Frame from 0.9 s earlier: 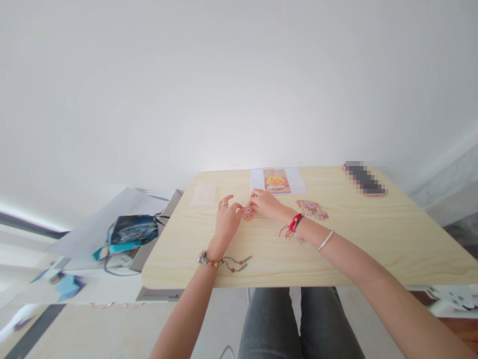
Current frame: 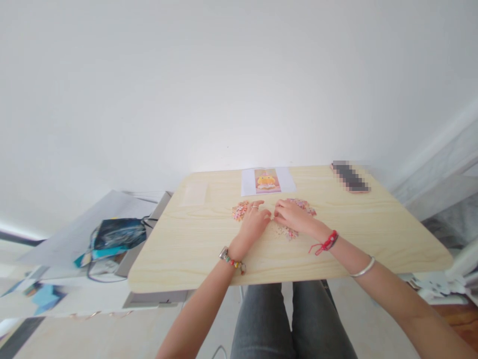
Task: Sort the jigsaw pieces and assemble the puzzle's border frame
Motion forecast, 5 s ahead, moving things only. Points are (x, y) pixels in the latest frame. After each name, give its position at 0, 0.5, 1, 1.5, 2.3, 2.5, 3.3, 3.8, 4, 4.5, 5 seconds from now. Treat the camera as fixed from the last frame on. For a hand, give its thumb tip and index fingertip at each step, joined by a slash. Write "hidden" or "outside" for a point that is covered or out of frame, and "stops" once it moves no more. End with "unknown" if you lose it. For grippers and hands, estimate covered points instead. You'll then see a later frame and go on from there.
left hand: (268, 217)/(271, 217) (265, 214)/(267, 216) (267, 217)/(265, 209) (266, 217)/(270, 216) (242, 209)/(241, 206) (235, 209)/(233, 205) (257, 220)/(259, 214) (269, 229)/(273, 223) (270, 227)/(272, 226) (273, 218)/(275, 222) (272, 219)/(274, 218)
right hand: (275, 218)/(277, 219) (274, 213)/(274, 218) (272, 211)/(271, 215) (274, 208)/(271, 213) (249, 205)/(248, 209) (240, 206)/(242, 208) (265, 208)/(263, 211) (290, 227)/(287, 229) (281, 228)/(280, 228) (280, 217)/(280, 222) (283, 217)/(282, 221)

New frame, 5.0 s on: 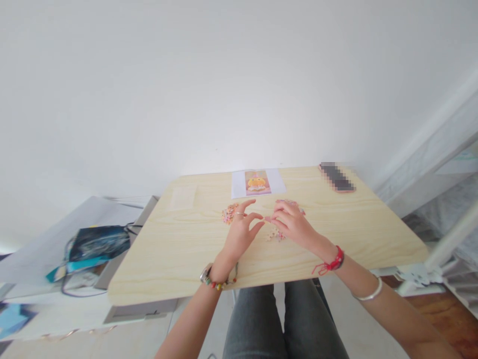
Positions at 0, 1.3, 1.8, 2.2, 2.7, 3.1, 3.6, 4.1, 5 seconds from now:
left hand: (262, 221)/(263, 220) (261, 220)/(263, 219) (293, 209)/(296, 210) (281, 211)/(285, 208) (262, 240)/(263, 235) (264, 233)/(265, 236) (260, 223)/(262, 223) (251, 219)/(254, 220) (221, 222)/(222, 217)
right hand: (273, 219)/(272, 223) (271, 218)/(271, 221) (300, 209)/(300, 212) (301, 209)/(299, 210) (276, 230)/(272, 230) (271, 231)/(268, 234) (273, 219)/(270, 222) (264, 218)/(263, 221) (242, 216)/(241, 217)

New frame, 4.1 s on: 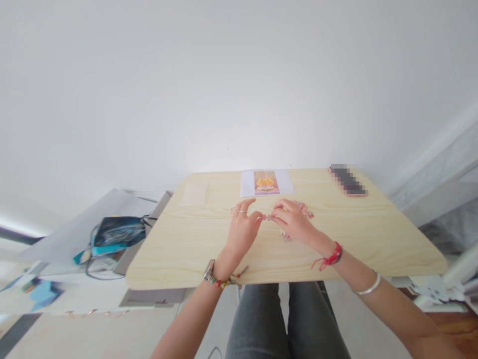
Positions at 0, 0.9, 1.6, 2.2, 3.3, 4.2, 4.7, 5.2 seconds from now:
left hand: (259, 218)/(262, 219) (230, 218)/(231, 214) (277, 231)/(280, 229) (274, 220)/(279, 217) (296, 209)/(298, 209) (233, 212)/(234, 212) (273, 242)/(274, 236) (277, 235)/(277, 234)
right hand: (271, 217)/(271, 220) (250, 214)/(249, 215) (288, 230)/(287, 233) (286, 218)/(286, 221) (306, 208)/(303, 213) (238, 213)/(242, 214) (291, 234)/(289, 234) (287, 230)/(287, 234)

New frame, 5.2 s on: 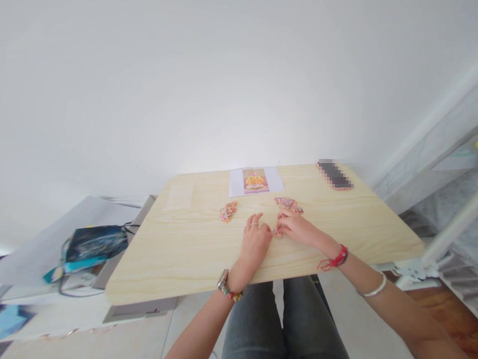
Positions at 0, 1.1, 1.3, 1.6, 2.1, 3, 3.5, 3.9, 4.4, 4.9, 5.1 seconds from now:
left hand: (268, 233)/(268, 233) (223, 217)/(226, 217) (216, 214)/(219, 215) (215, 218)/(217, 216) (265, 237)/(266, 231) (265, 237)/(267, 235) (266, 221)/(267, 218) (265, 221)/(266, 225) (269, 215)/(270, 213) (280, 204)/(281, 203) (267, 217)/(270, 211)
right hand: (278, 228)/(278, 232) (235, 212)/(236, 215) (228, 208)/(230, 213) (231, 209)/(232, 212) (284, 231)/(279, 230) (277, 227)/(278, 233) (278, 214)/(276, 219) (276, 215)/(273, 215) (279, 214)/(276, 215) (286, 204)/(285, 207) (282, 217)/(278, 217)

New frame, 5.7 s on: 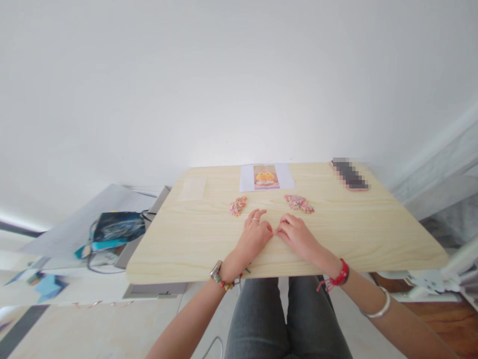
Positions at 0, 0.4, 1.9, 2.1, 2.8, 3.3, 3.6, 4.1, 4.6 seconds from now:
pile of pink-purple jigsaw pieces: (300, 203) (300, 203) (300, 203) (300, 203) (300, 203) (300, 203) (296, 203) (291, 202) (284, 200)
left hand: (269, 233)/(271, 233) (254, 230)/(255, 225) (242, 218)/(244, 215) (237, 209)/(237, 207) (244, 208)/(245, 203) (241, 215)/(243, 205) (240, 217)/(238, 204) (265, 222)/(265, 207) (278, 213)/(281, 201)
right hand: (278, 233)/(278, 236) (264, 226)/(263, 228) (250, 213)/(249, 215) (243, 201)/(241, 204) (250, 203)/(247, 203) (249, 210)/(241, 205) (282, 204)/(278, 197) (292, 208)/(285, 198) (288, 210)/(277, 202)

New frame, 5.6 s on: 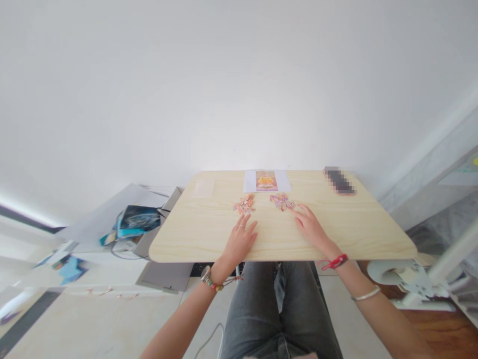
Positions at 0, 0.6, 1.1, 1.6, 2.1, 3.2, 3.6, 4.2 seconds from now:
left hand: (254, 233)/(257, 224) (264, 221)/(266, 217) (268, 211)/(271, 209) (272, 208)/(280, 203) (267, 211)/(279, 200) (265, 210)/(277, 201) (264, 202)/(269, 196) (265, 202)/(268, 198)
right hand: (297, 219)/(289, 212) (298, 208)/(293, 204) (282, 203)/(279, 204) (286, 208)/(282, 204) (285, 200)/(282, 202) (289, 198)/(289, 201) (284, 199)/(282, 201) (280, 197)/(280, 197)

